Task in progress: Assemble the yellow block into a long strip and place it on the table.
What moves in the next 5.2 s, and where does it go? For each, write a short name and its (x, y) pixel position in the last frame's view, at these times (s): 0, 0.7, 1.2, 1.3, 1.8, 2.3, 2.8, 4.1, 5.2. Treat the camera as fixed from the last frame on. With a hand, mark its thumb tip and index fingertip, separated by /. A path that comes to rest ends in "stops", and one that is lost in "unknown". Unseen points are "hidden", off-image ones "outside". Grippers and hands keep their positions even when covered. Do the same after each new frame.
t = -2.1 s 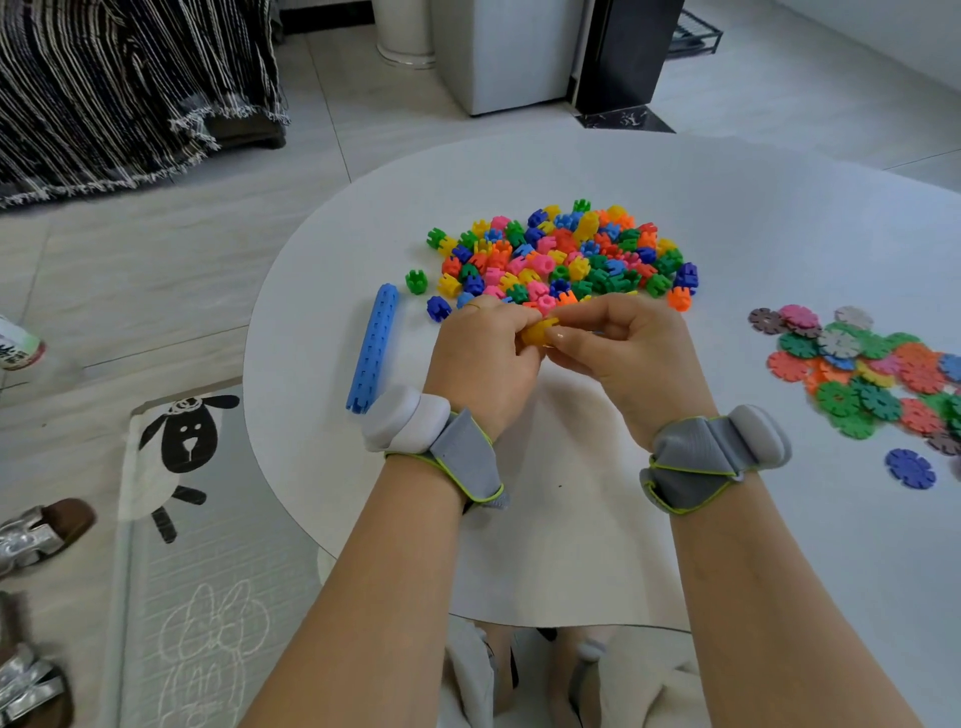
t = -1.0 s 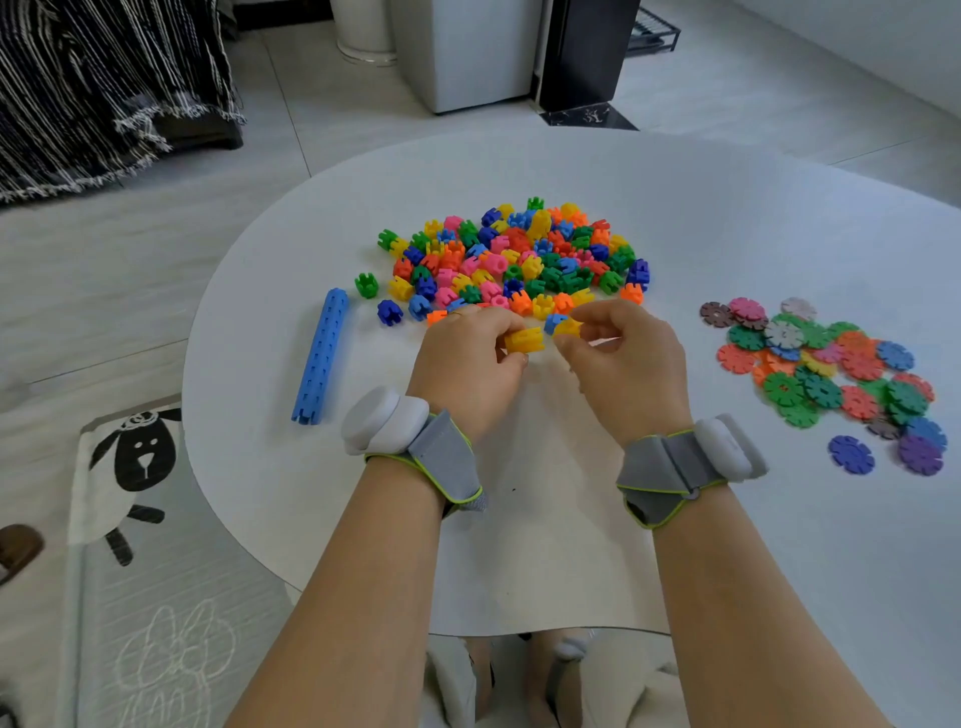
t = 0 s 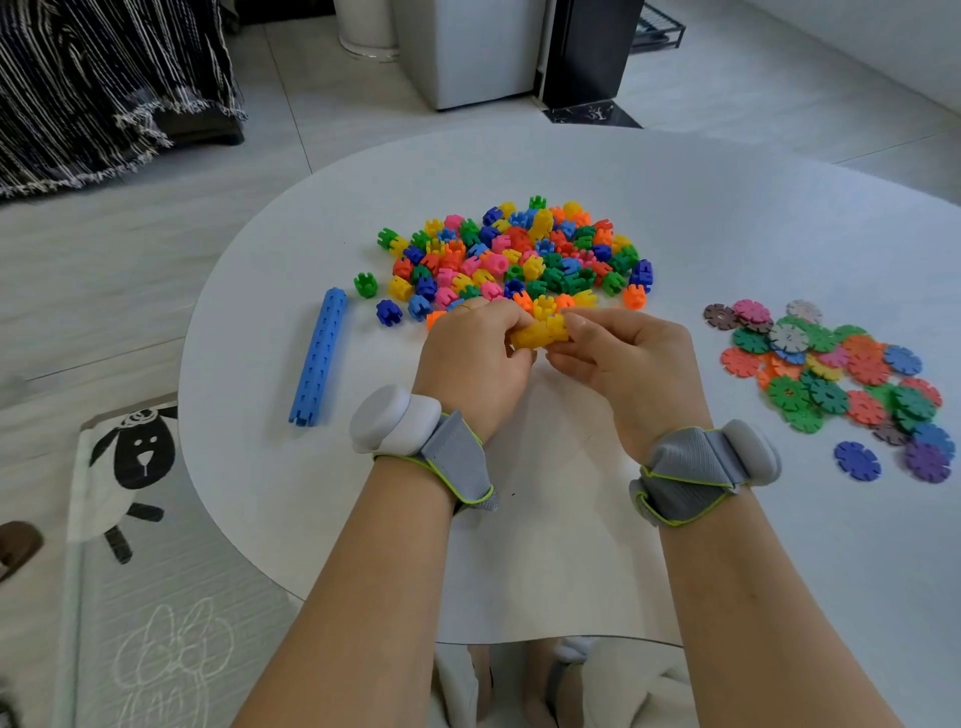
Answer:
yellow block strip: (530, 335) (530, 333) (540, 327) (538, 327) (510, 322) (499, 327) (518, 321) (536, 324) (527, 325)
left hand: (532, 341)/(537, 321) (527, 338)/(534, 319) (547, 331)/(545, 298) (545, 334)/(542, 302) (518, 324)/(512, 298) (504, 328)/(501, 302) (516, 330)/(519, 305) (541, 328)/(545, 302) (531, 328)/(531, 304)
right hand: (573, 319)/(562, 312) (572, 317)/(559, 307) (572, 316)/(561, 295) (570, 316)/(554, 298) (550, 323)/(545, 284) (538, 312)/(543, 299) (556, 303)/(548, 291) (570, 299)/(556, 305) (582, 291)/(591, 278)

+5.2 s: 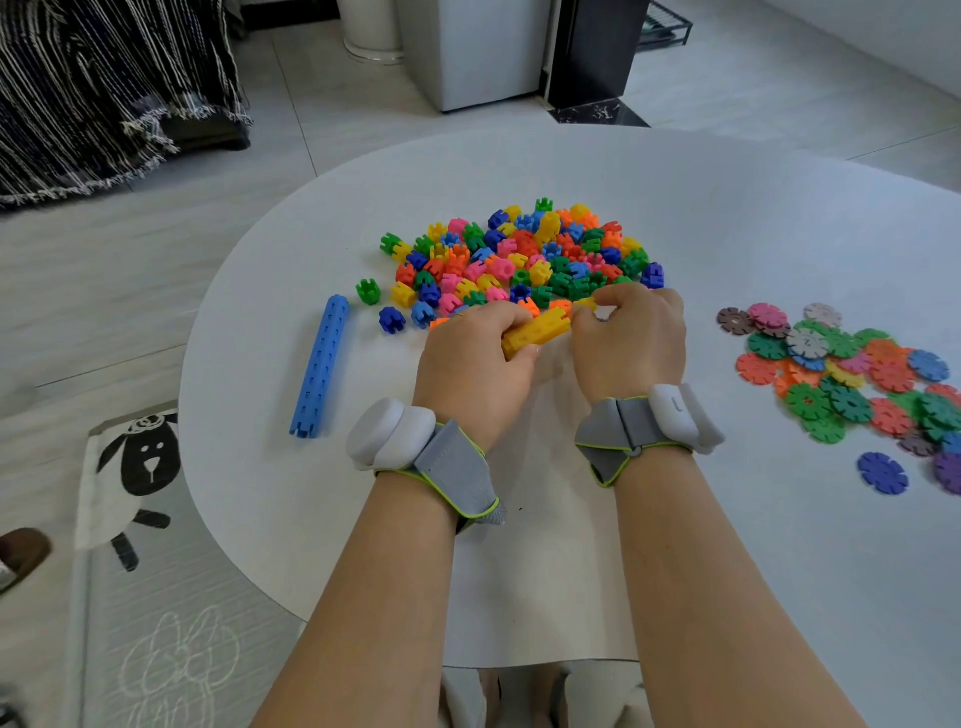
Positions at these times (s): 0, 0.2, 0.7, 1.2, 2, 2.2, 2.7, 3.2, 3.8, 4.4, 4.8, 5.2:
yellow block strip: (533, 332) (533, 324) (544, 330) (540, 336) (538, 317) (540, 322) (546, 327) (546, 324) (539, 327) (522, 335) (513, 325) (498, 324)
yellow block: hidden hidden hidden hidden (606, 310) (606, 310) (597, 308) (607, 300) (589, 314) (565, 326) hidden hidden
left hand: (538, 336)/(537, 310) (535, 331)/(534, 305) (545, 337)/(549, 314) (548, 340)/(546, 329) (540, 321)/(531, 293) (541, 327)/(534, 301) (548, 330)/(543, 304) (548, 334)/(546, 302) (540, 335)/(542, 302) (521, 344)/(523, 312) (517, 332)/(517, 299) (511, 329)/(514, 309)
right hand: (590, 296)/(600, 282) (579, 289)/(585, 277) (589, 308)/(582, 300) (581, 311)/(572, 308) (627, 325)/(626, 299) (633, 327)/(623, 300) (611, 300)/(608, 279) (619, 299)/(605, 277) (603, 305)/(578, 291) (578, 316)/(552, 305) (567, 290)/(549, 288) (548, 292)/(538, 287)

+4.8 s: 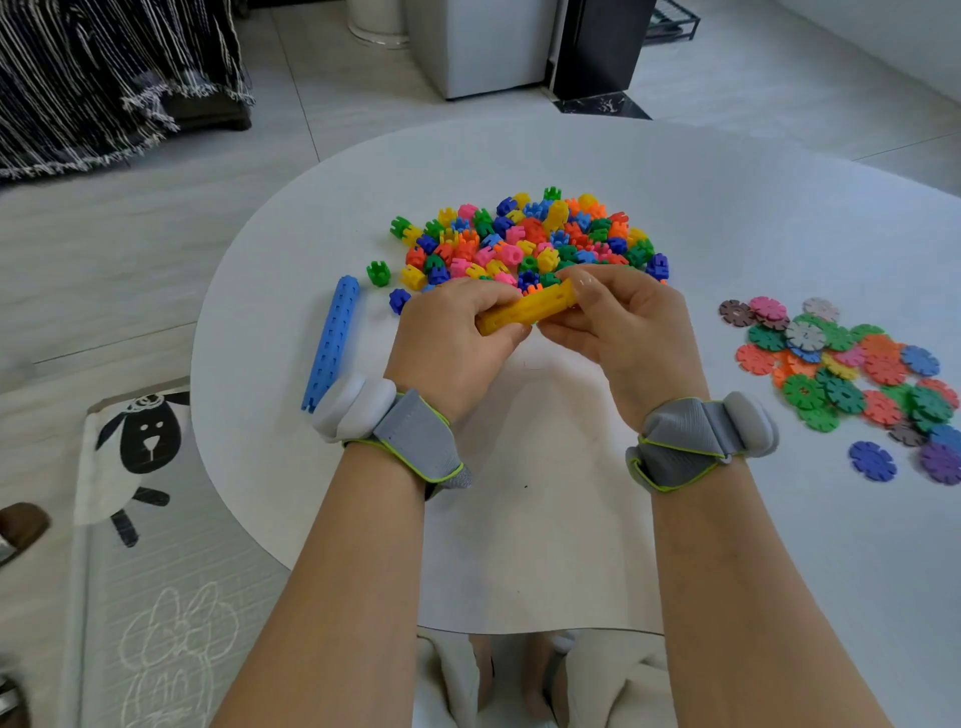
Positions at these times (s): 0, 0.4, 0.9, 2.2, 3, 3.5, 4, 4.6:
yellow block strip: (522, 309) (509, 307) (444, 299) (388, 292) (452, 289) (446, 292) (432, 293) (421, 291)
yellow block: hidden hidden hidden (432, 244) (480, 265) (476, 268) (458, 267) hidden
left hand: (527, 315)/(527, 284) (521, 312)/(524, 293) (454, 298)/(456, 281) (391, 291)/(391, 265) (461, 286)/(470, 264) (449, 294)/(459, 287) (438, 293)/(443, 288) (426, 295)/(430, 267)
right hand: (577, 276)/(559, 273) (558, 277)/(549, 272) (511, 271)/(489, 260) (437, 238)/(435, 217) (489, 257)/(480, 253) (481, 268)/(469, 258) (465, 267)/(453, 257) (496, 261)/(478, 255)

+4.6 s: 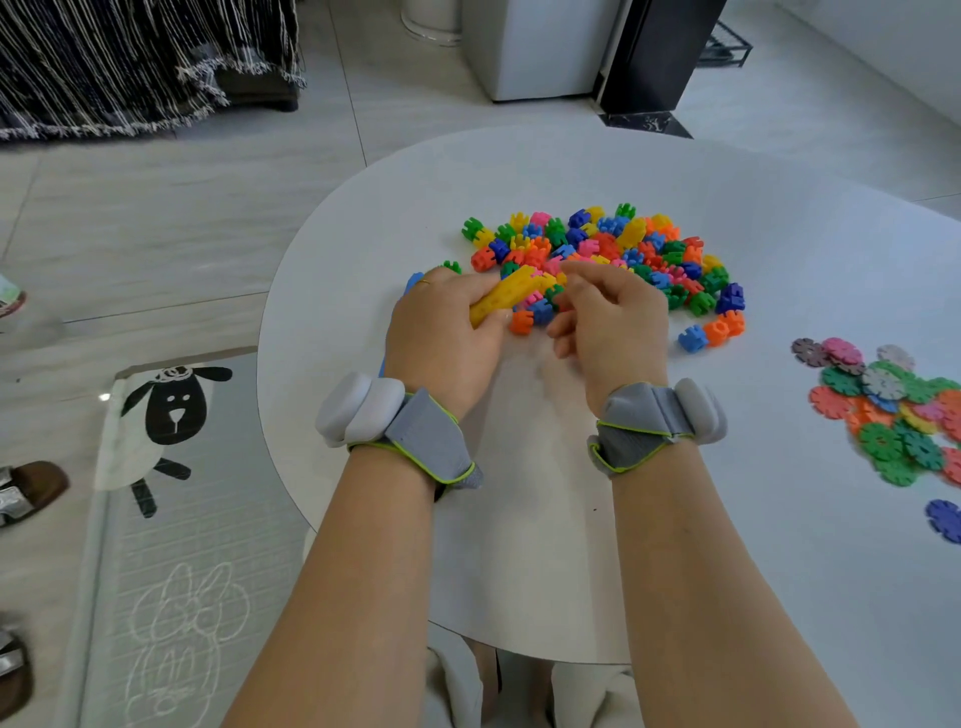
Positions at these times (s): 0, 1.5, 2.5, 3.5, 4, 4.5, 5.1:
yellow block strip: (500, 297) (520, 306) (544, 302) (513, 300) (528, 304) (552, 304) (557, 304)
yellow block: hidden hidden hidden hidden (581, 265) (600, 284) hidden
left hand: (507, 302)/(510, 273) (530, 307)/(534, 289) (552, 301)/(557, 291) (511, 303)/(515, 286) (528, 303)/(537, 295) (554, 310)/(557, 288) (559, 310)/(558, 302)
right hand: (577, 275)/(558, 267) (585, 259)/(582, 248) (589, 269)/(569, 284) (560, 274)/(577, 281) (582, 272)/(576, 249) (606, 280)/(587, 273) (622, 269)/(599, 266)

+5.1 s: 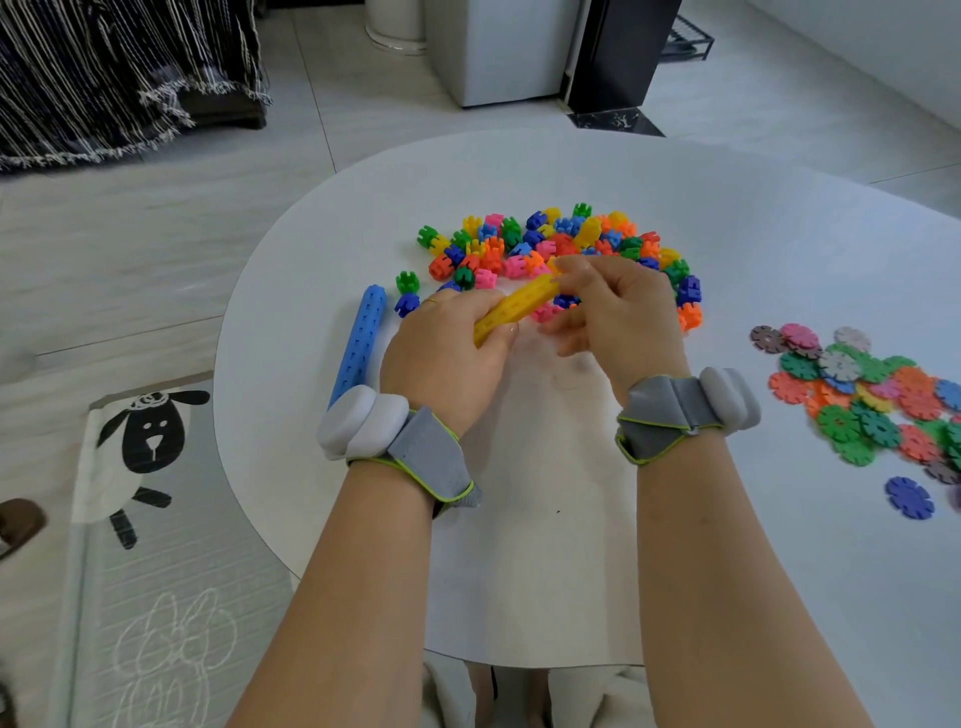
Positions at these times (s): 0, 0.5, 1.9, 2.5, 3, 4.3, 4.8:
yellow block strip: (510, 308) (509, 310) (513, 315) (519, 309) (513, 306) (501, 346) (481, 414)
yellow block: hidden hidden (602, 285) (567, 278) (553, 270) hidden hidden
yellow block: hidden hidden hidden hidden hidden (567, 273) (573, 312)
left hand: (512, 315)/(512, 306) (509, 314)/(509, 294) (513, 318)/(520, 299) (520, 316)/(527, 301) (513, 309)/(517, 309) (473, 350)/(496, 323) (447, 399)/(487, 391)
right hand: (573, 270)/(552, 268) (586, 271)/(587, 266) (588, 273)/(582, 255) (577, 270)/(564, 264) (561, 259)/(546, 267) (577, 263)/(567, 240) (578, 305)/(580, 282)

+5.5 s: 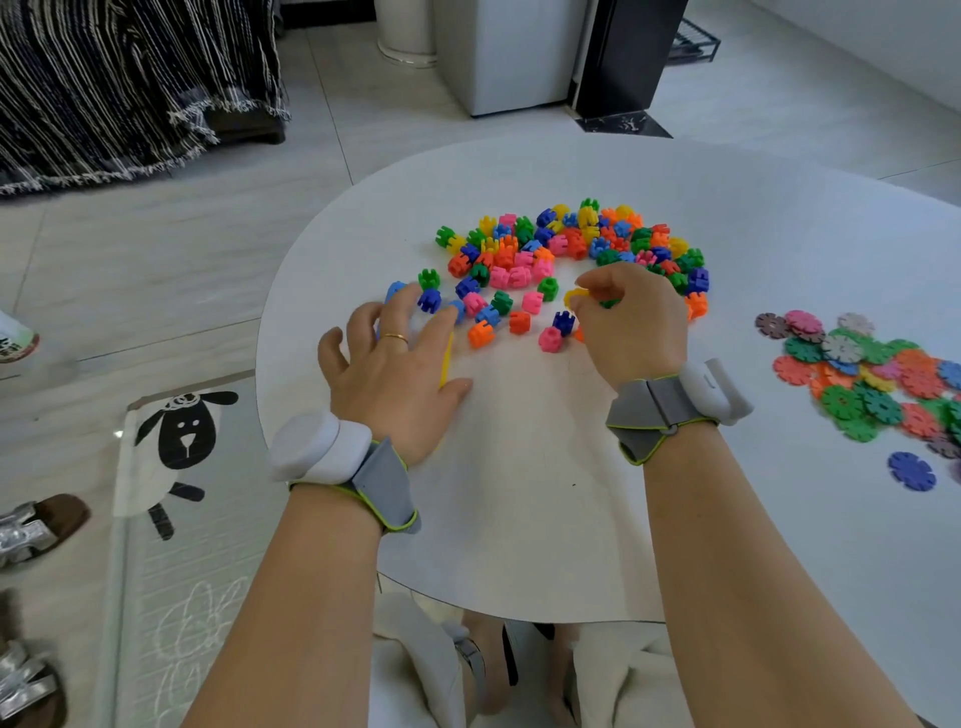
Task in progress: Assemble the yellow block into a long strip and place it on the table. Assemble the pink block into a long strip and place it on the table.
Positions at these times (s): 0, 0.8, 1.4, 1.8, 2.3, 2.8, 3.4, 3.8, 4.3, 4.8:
yellow block strip: (446, 365) hidden hidden hidden hidden hidden (408, 363) stops
pile of multicolored blocks: (563, 255) (563, 255) (563, 255) (563, 255) (563, 255) (563, 255) (576, 261) (581, 274) (593, 325) (603, 343)
yellow block: (575, 299) (557, 311) (560, 301) (560, 301) (560, 301) (560, 301) (560, 301) hidden hidden hidden
left hand: (466, 372)/(450, 301) (486, 327)/(478, 313) (485, 315)/(504, 281) (517, 317)/(464, 270) (527, 299)/(473, 249) (531, 278)/(470, 249) (562, 216)/(512, 193) (602, 219)/(569, 198) (614, 267)/(578, 239) (551, 304)/(566, 289)
right hand: (580, 289)/(579, 272) (572, 293)/(564, 287) (576, 322)/(574, 305) (588, 329)/(595, 285) (605, 318)/(596, 296) (604, 307)/(594, 290) (609, 215)/(634, 192) (592, 233)/(591, 203) (596, 281)/(600, 246) (701, 293)/(662, 272)

